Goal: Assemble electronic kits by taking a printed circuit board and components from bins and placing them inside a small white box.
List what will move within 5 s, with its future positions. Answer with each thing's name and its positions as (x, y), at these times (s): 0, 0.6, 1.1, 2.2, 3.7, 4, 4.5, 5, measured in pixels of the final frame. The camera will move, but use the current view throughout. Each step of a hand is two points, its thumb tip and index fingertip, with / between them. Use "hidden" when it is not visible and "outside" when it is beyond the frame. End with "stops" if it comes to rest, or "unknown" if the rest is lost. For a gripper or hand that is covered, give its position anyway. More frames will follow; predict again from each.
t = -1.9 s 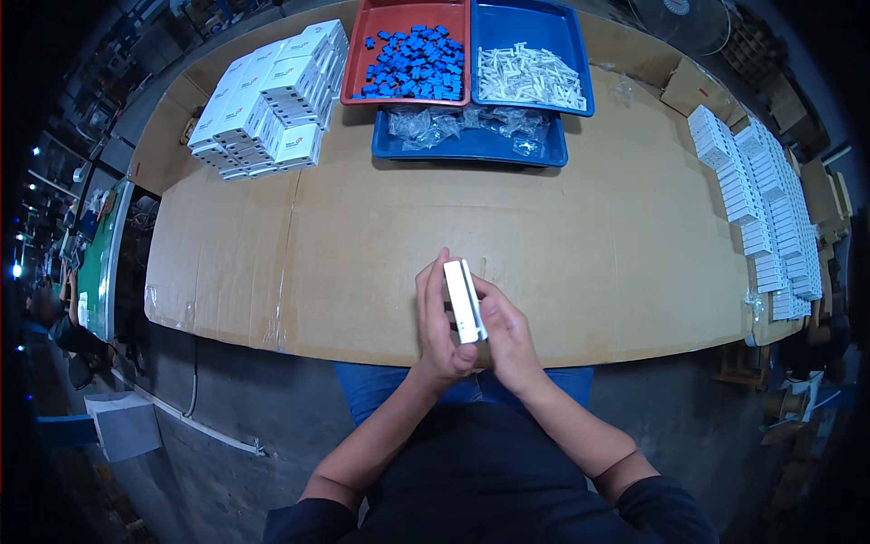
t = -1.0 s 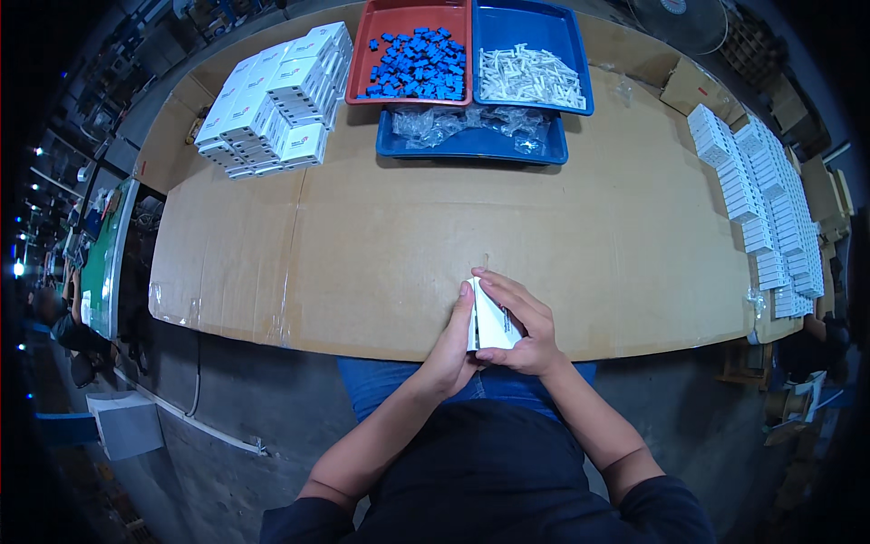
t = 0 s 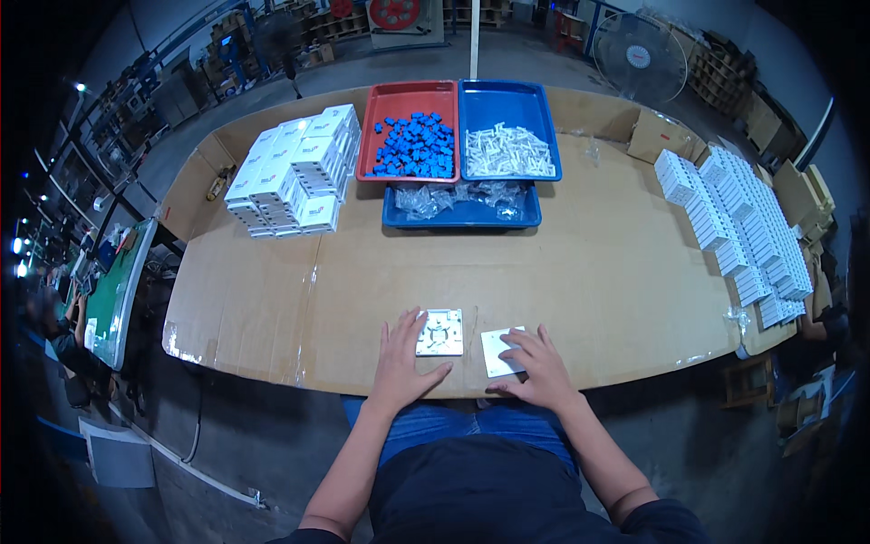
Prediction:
white square box base with moulded interior: (439, 332) (440, 309) stops
white square box lid: (504, 351) (498, 307) stops
small clear zip bag: hidden hidden hidden (456, 316) (470, 319) (473, 320) (472, 338) (481, 334)
left hand: (447, 362)/(424, 317) (451, 349)/(422, 304) (452, 361)/(426, 323) (433, 303)/(459, 296) (485, 324)/(489, 321) (473, 339)/(486, 332) (464, 315)/(487, 337) (470, 315)/(493, 333)
right hand: (496, 382)/(508, 359) (462, 227)/(467, 215) (451, 210)/(453, 206) (482, 311)/(479, 315) (484, 318)/(483, 309) (488, 310)/(489, 308) (479, 335)/(488, 333) (481, 311)/(467, 320)

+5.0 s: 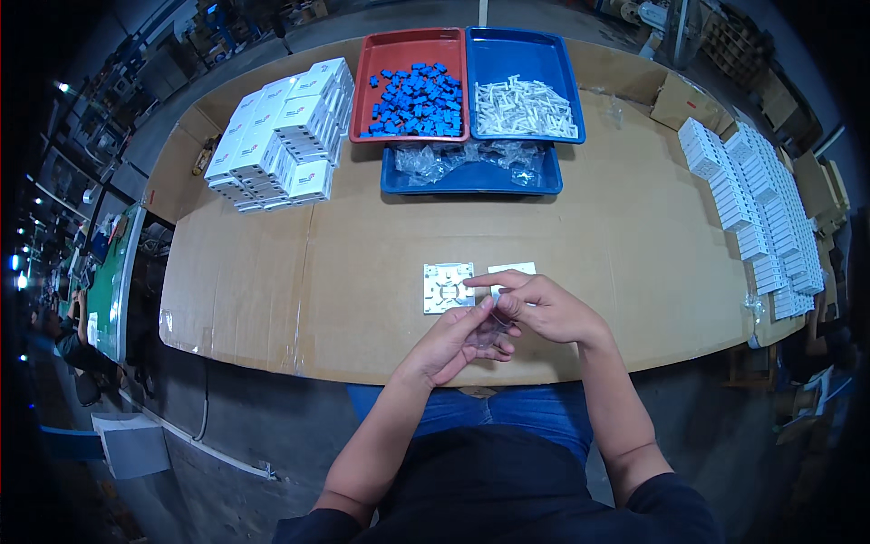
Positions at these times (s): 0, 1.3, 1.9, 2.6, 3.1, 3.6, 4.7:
small clear zip bag: (495, 321) (478, 337) (484, 333) (484, 335) (493, 339) (492, 340) (490, 333)
small metal screw: hidden hidden (552, 61) (524, 247) (511, 313) hidden hidden
left hand: (483, 298)/(508, 317) (467, 315)/(500, 329) (472, 308)/(508, 323) (474, 311)/(512, 324) (480, 317)/(513, 327) (485, 315)/(512, 330) (476, 310)/(512, 319)
right hand: (496, 298)/(479, 304) (549, 89)/(546, 85) (553, 65)/(553, 67) (531, 247)/(527, 243) (514, 317)/(512, 310) (504, 323)/(494, 327) (553, 155)/(553, 151)

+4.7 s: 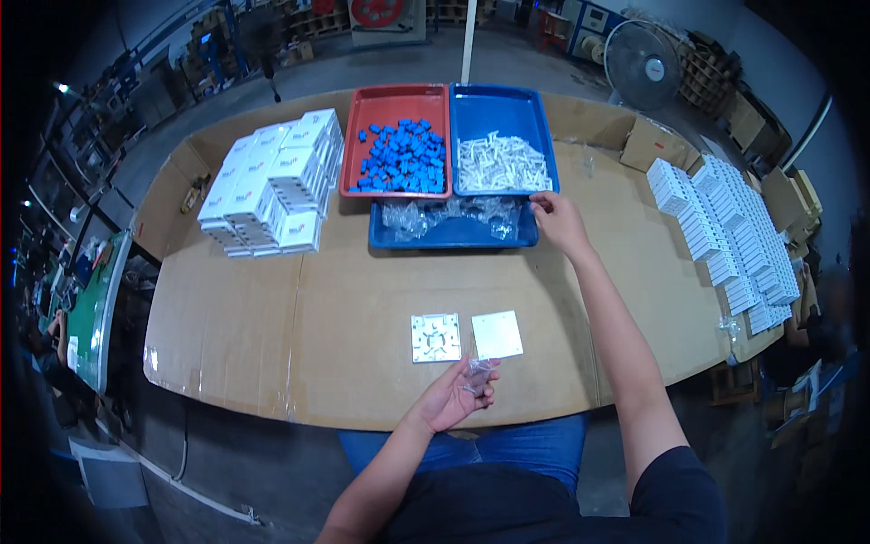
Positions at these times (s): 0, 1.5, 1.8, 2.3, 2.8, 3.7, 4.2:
white plastic wall plug: hidden (522, 228) (490, 345) (482, 362) (473, 388) stops
right hand: (529, 207)/(529, 203) (530, 239)/(527, 237) (502, 337)/(499, 332) (494, 364)/(491, 357) (485, 369)/(478, 374) (480, 360)/(477, 372) (498, 231)/(493, 234)

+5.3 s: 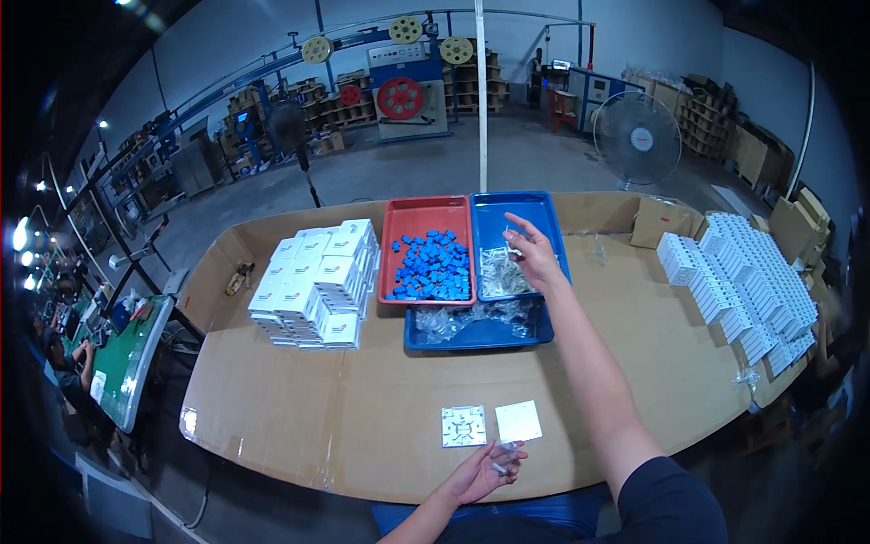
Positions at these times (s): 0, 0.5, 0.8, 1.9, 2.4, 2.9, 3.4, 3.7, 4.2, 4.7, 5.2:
small metal screw: (510, 249) (525, 360) (523, 432) hidden hidden hidden hidden hidden hidden hidden hidden
white plastic wall plug: hidden hidden hidden hidden hidden hidden hidden hidden (548, 217) (543, 389) (510, 451)
right hand: (510, 238)/(509, 224) (531, 358)/(528, 352) (531, 430)/(530, 424) (501, 458)/(497, 465) (509, 442)/(503, 447) (539, 283)/(535, 279) (522, 258)/(521, 254) (521, 255)/(523, 254) (557, 223)/(553, 220) (551, 389)/(547, 383) (521, 449)/(517, 445)

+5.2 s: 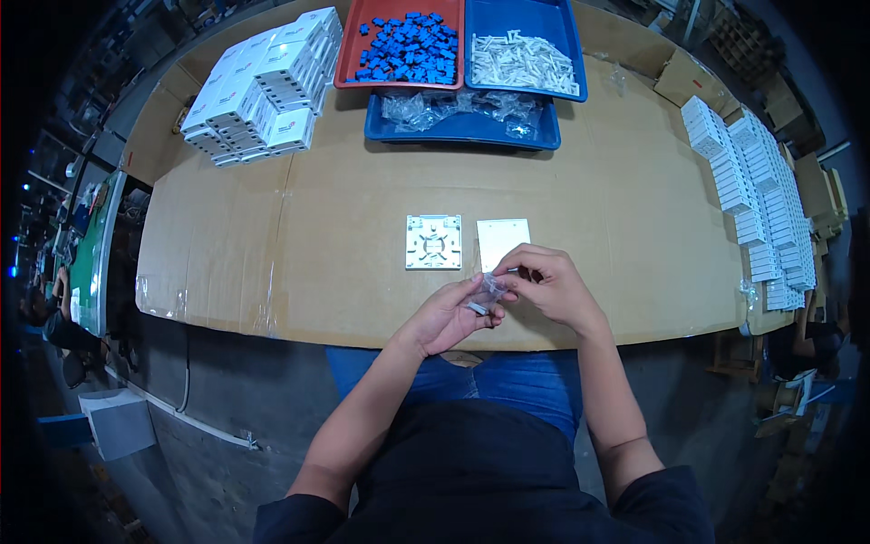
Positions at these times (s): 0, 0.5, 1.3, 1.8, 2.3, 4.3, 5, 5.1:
small clear zip bag: (484, 296) (483, 295) (488, 297) (463, 314) (496, 264) (485, 270) stops
thin clear plastic sleeve: hidden hidden hidden (553, 77) (575, 104) hidden hidden hidden
left hand: (474, 270)/(504, 282) (478, 267)/(506, 276) (479, 281)/(508, 283) (463, 317)/(479, 291) (488, 251)/(509, 245) (474, 263)/(476, 252) stops
right hand: (505, 280)/(500, 274) (496, 274)/(483, 283) (541, 95)/(543, 97) (548, 78)/(553, 82) (594, 118)/(592, 114) (495, 262)/(503, 230) (503, 264)/(504, 252) (501, 262)/(502, 250)

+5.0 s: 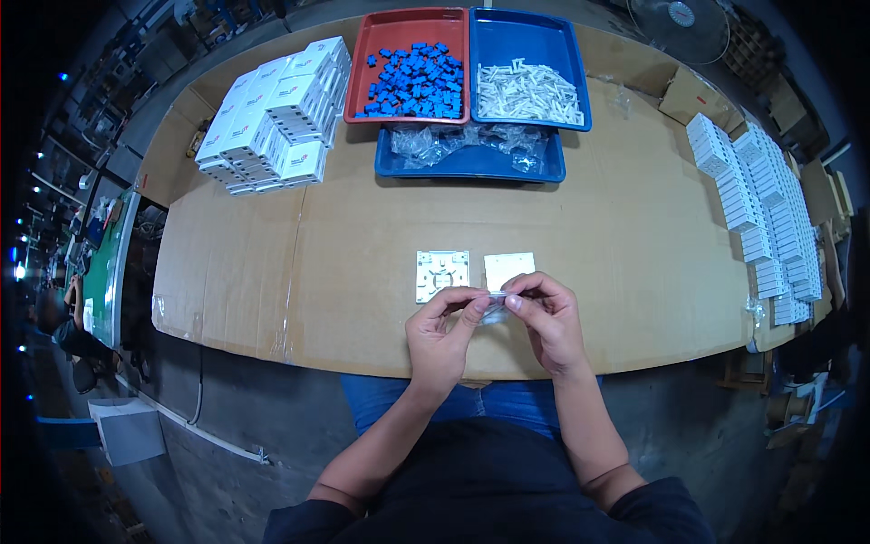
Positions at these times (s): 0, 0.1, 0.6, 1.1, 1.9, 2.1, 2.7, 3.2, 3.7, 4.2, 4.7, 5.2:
left hand: (482, 302)/(482, 292) (479, 300)/(479, 291) (477, 309)/(479, 299) (478, 308)/(480, 299) (482, 312)/(484, 307) (474, 306)/(481, 303) (480, 308)/(483, 301) (492, 316)/(490, 311) (480, 314)/(485, 310) (477, 307)/(489, 304) (474, 307)/(475, 300) (478, 314)/(477, 290)
right hand: (508, 303)/(509, 292) (506, 302)/(506, 291) (507, 306)/(506, 297) (504, 306)/(504, 298) (495, 310)/(493, 304) (499, 306)/(496, 302) (511, 299)/(506, 293) (507, 310)/(503, 304) (512, 313)/(507, 311) (518, 316)/(508, 302) (496, 321)/(493, 294) (489, 319)/(487, 292)

